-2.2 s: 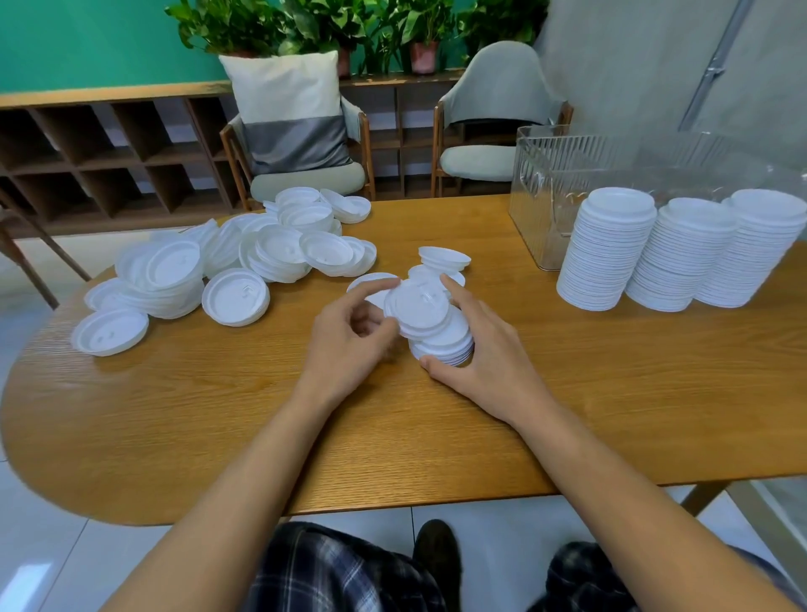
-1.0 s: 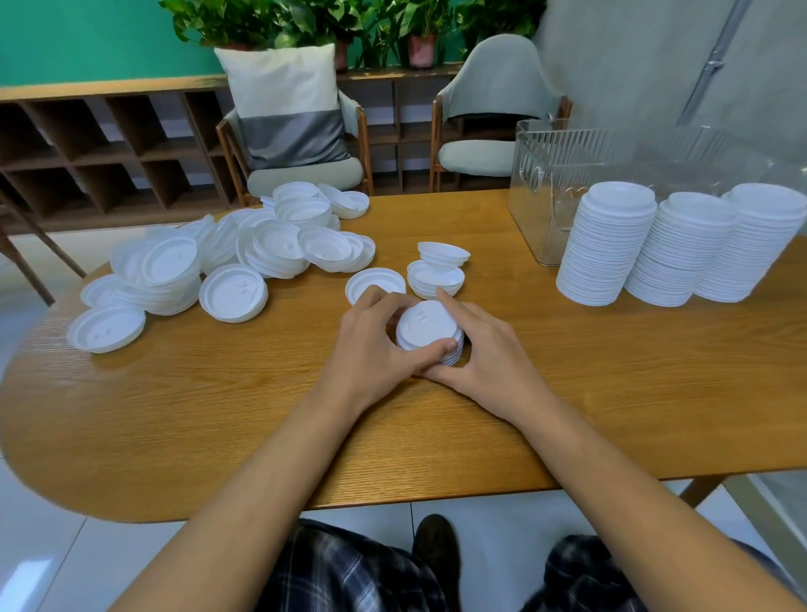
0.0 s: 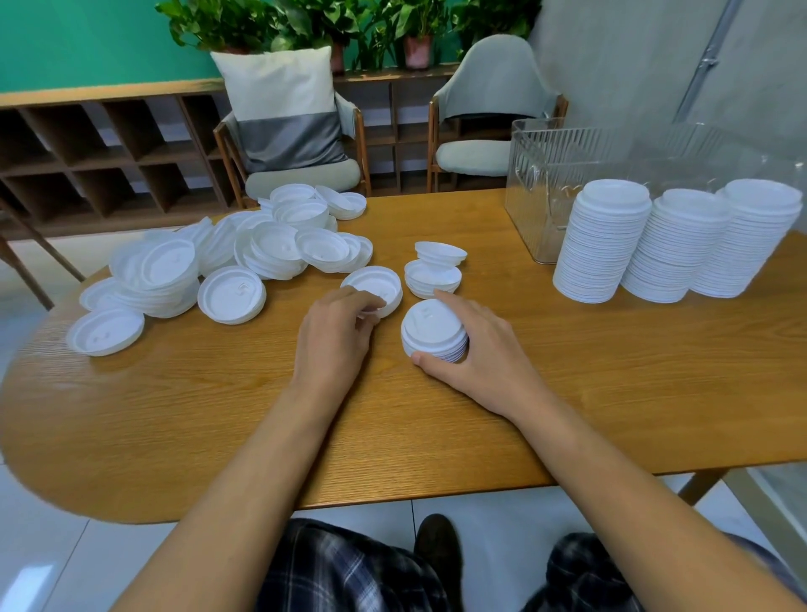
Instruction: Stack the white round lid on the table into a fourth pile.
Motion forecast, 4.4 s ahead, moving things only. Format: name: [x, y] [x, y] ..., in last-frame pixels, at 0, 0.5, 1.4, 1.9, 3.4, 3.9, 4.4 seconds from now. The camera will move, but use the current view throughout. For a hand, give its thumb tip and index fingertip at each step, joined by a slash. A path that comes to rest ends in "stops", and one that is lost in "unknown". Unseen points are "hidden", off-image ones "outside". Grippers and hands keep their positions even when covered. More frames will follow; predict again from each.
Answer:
white round plastic lid: [372, 290] [402, 292] [429, 321] [430, 321] hidden hidden hidden
white round plastic lid: hidden hidden [369, 295] [373, 300] [421, 318] stops
left hand: [370, 322]/[377, 304] [385, 294]/[375, 257] [439, 344]/[421, 300] [389, 315]/[377, 287] [430, 314]/[420, 283] [426, 349]/[419, 276] [448, 342]/[418, 278]

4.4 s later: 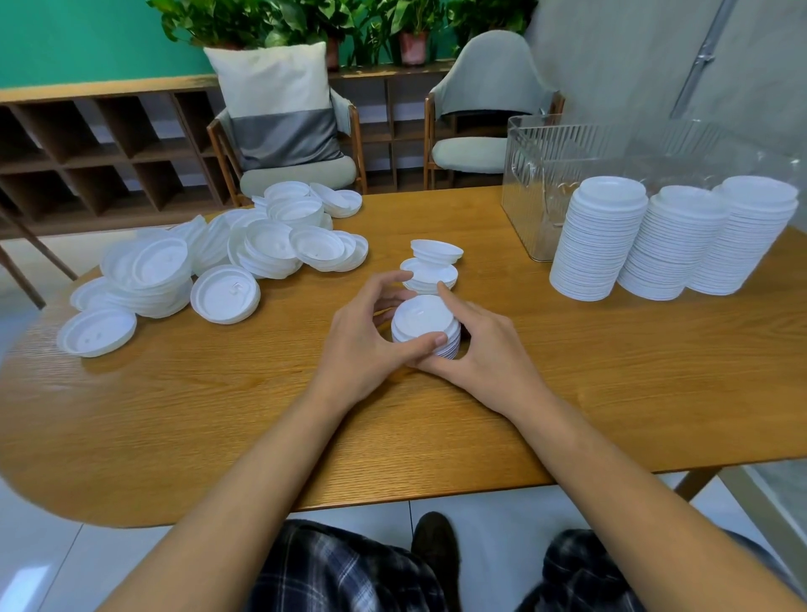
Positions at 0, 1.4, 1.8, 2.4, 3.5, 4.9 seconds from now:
white round plastic lid: [422, 319] [468, 311] [468, 311] [468, 311] hidden hidden
white round plastic lid: [429, 271] [427, 274] [417, 272] [444, 285] [461, 306] hidden
white round plastic lid: hidden hidden hidden hidden [411, 276] [458, 301]
left hand: [444, 342]/[414, 277] [409, 301]/[414, 272] [414, 295]/[412, 291] [417, 273]/[421, 283] [476, 333]/[453, 288] [442, 290]/[445, 293]
right hand: [409, 357]/[440, 278] [451, 352]/[464, 284] [449, 342]/[470, 274] [446, 335]/[477, 255] [446, 347]/[480, 269] [443, 340]/[467, 269]

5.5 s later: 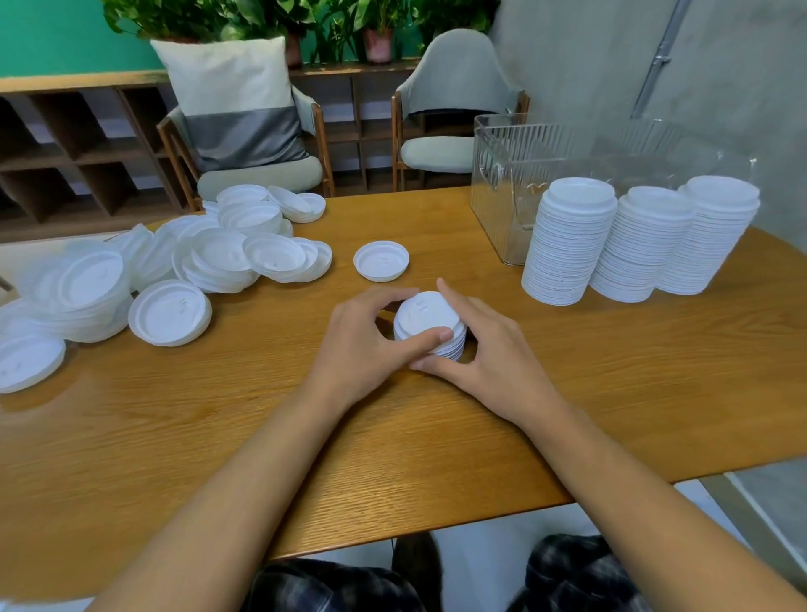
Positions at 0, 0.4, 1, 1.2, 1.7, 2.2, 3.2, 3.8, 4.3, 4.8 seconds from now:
white round plastic lid: [427, 317] [429, 317] [413, 308] [413, 308] [413, 308] hidden hidden hidden hidden hidden
white round plastic lid: [381, 260] [381, 260] [371, 263] [371, 269] [365, 271] [376, 282] [373, 292] [373, 292] [373, 292] hidden
white round plastic lid: [274, 252] [274, 252] [274, 252] [274, 252] [274, 252] [274, 252] [274, 252] [277, 254] [303, 258] [317, 284]
left hand: [449, 332]/[420, 293] [424, 310]/[415, 292] [394, 297]/[370, 290] [377, 289]/[359, 296] [361, 281]/[348, 238] [375, 288]/[350, 263] [332, 274]/[318, 248] [274, 279]/[287, 249] [275, 264]/[286, 227] [332, 268]/[326, 271]
right hand: [412, 365]/[440, 277] [415, 357]/[444, 278] [415, 352]/[446, 273] [415, 352]/[446, 274] [384, 334]/[413, 259] [355, 323]/[380, 244] [354, 322]/[374, 248] [327, 316]/[344, 248] [331, 317]/[345, 246] [328, 328]/[327, 255]

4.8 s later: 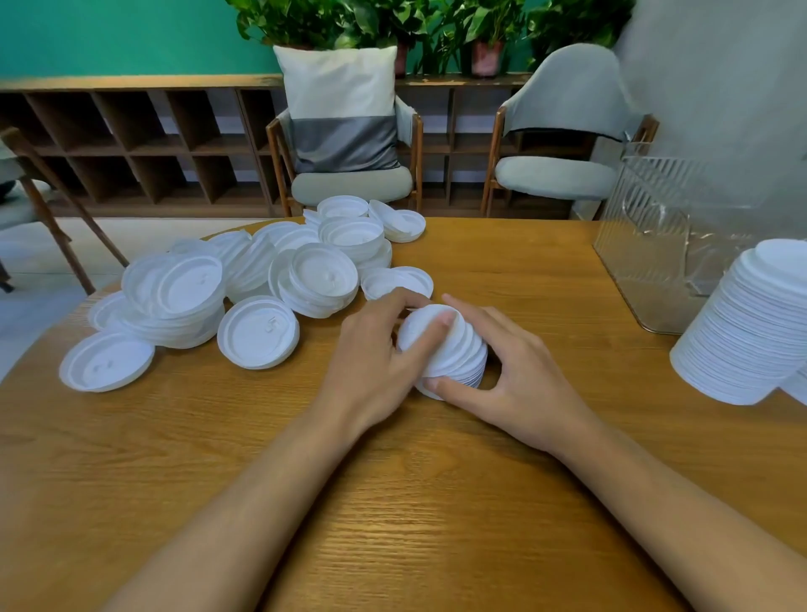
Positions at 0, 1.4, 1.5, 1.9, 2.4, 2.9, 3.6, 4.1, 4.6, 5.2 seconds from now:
white round plastic lid: [431, 334] [456, 335] [462, 331] [462, 331] [462, 331] hidden hidden hidden hidden hidden
white round plastic lid: [393, 284] [393, 284] [393, 284] [400, 290] [420, 306] [447, 331] [452, 333] [454, 331] [466, 323] [466, 323]
white round plastic lid: hidden hidden hidden hidden hidden [385, 297] [385, 297] [385, 297] [392, 310] [405, 281]
left hand: [447, 315]/[435, 314] [436, 326]/[429, 288] [403, 324]/[406, 291] [379, 320]/[387, 307] [402, 285]/[410, 266] [475, 345]/[438, 312] [471, 358]/[446, 286] [454, 340]/[445, 290] [411, 339]/[390, 334] [394, 299]/[389, 243]
right hand: [430, 384]/[441, 296] [436, 381]/[454, 295] [440, 374]/[462, 289] [440, 372]/[462, 287] [446, 373]/[468, 276] [437, 382]/[450, 293] [438, 391]/[455, 289] [442, 385]/[457, 295] [446, 374]/[467, 287] [450, 360]/[476, 279]

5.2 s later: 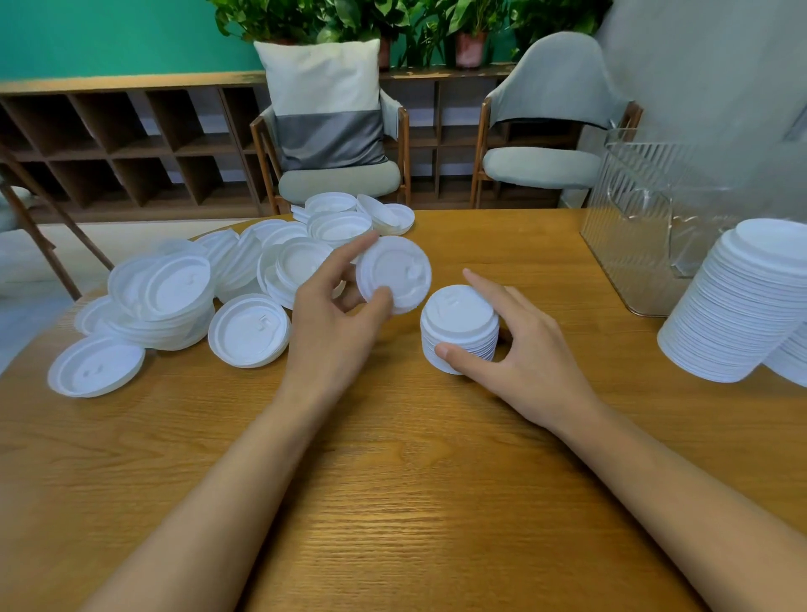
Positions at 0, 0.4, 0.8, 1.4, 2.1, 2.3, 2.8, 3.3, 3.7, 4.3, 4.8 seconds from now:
white round plastic lid: [393, 274] [446, 299] [442, 315] [440, 321] [415, 324] [415, 324] [415, 324] [415, 324] [415, 324] hidden hidden
white round plastic lid: [306, 265] [306, 265] [306, 265] [306, 265] [301, 268] [306, 268] [352, 292] [371, 274] [405, 298] [417, 319] [417, 324]
left hand: [384, 292]/[377, 237] [441, 312]/[421, 289] [442, 342]/[436, 275] [469, 345]/[430, 304] [317, 320]/[319, 284] [309, 312]/[307, 283] [342, 311]/[343, 309] [333, 287]/[333, 243] [392, 323]/[398, 288] [423, 344]/[398, 279] [431, 351]/[405, 281]
right hand: [441, 350]/[465, 270] [441, 350]/[466, 266] [433, 359]/[452, 275] [429, 372]/[446, 284] [394, 370]/[414, 282] [398, 370]/[416, 283] [408, 370]/[426, 283] [411, 365]/[433, 276] [407, 365]/[430, 267] [404, 371]/[428, 276] [403, 377]/[420, 283]

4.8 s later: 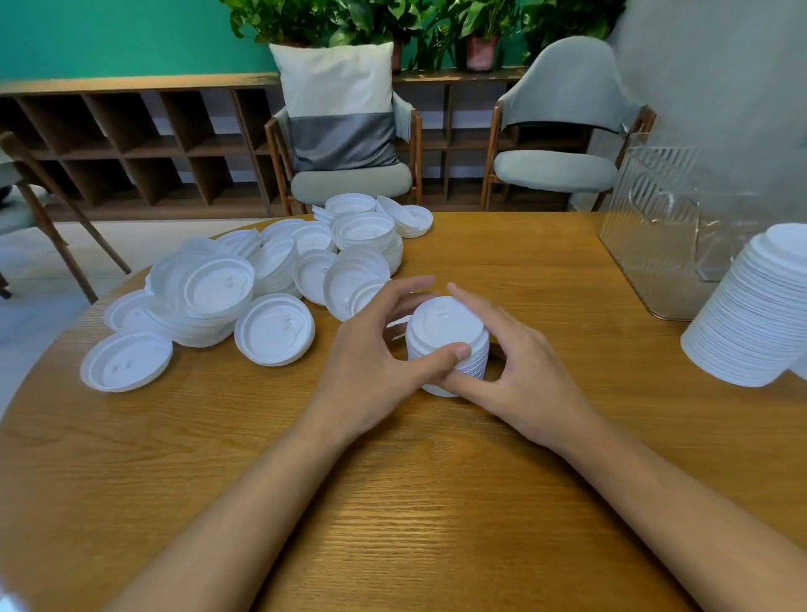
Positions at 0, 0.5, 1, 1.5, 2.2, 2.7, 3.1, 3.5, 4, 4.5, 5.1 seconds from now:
white round plastic lid: [381, 309] [381, 309] [393, 307] [381, 288] [447, 321] [446, 325] [446, 326] [463, 318] [463, 318] hidden hidden
white round plastic lid: hidden hidden hidden [393, 332] [393, 332] [393, 332] [393, 332] [390, 323] [393, 282] [435, 319] [440, 329]
left hand: [461, 351]/[434, 281] [414, 322]/[403, 288] [394, 341]/[394, 337] [400, 308]/[376, 308] [429, 313]/[434, 282] [451, 347]/[436, 296] [461, 355]/[434, 303] [404, 354]/[401, 337] [349, 271]/[363, 262] [389, 295]/[417, 298] [458, 351]/[435, 297]
right hand: [431, 376]/[448, 283] [439, 372]/[456, 284] [443, 369]/[462, 284] [440, 368]/[459, 285] [431, 372]/[444, 287] [432, 374]/[449, 284] [433, 381]/[448, 287] [446, 369]/[464, 286] [444, 362]/[465, 281] [427, 374]/[437, 290] [428, 383]/[444, 284]

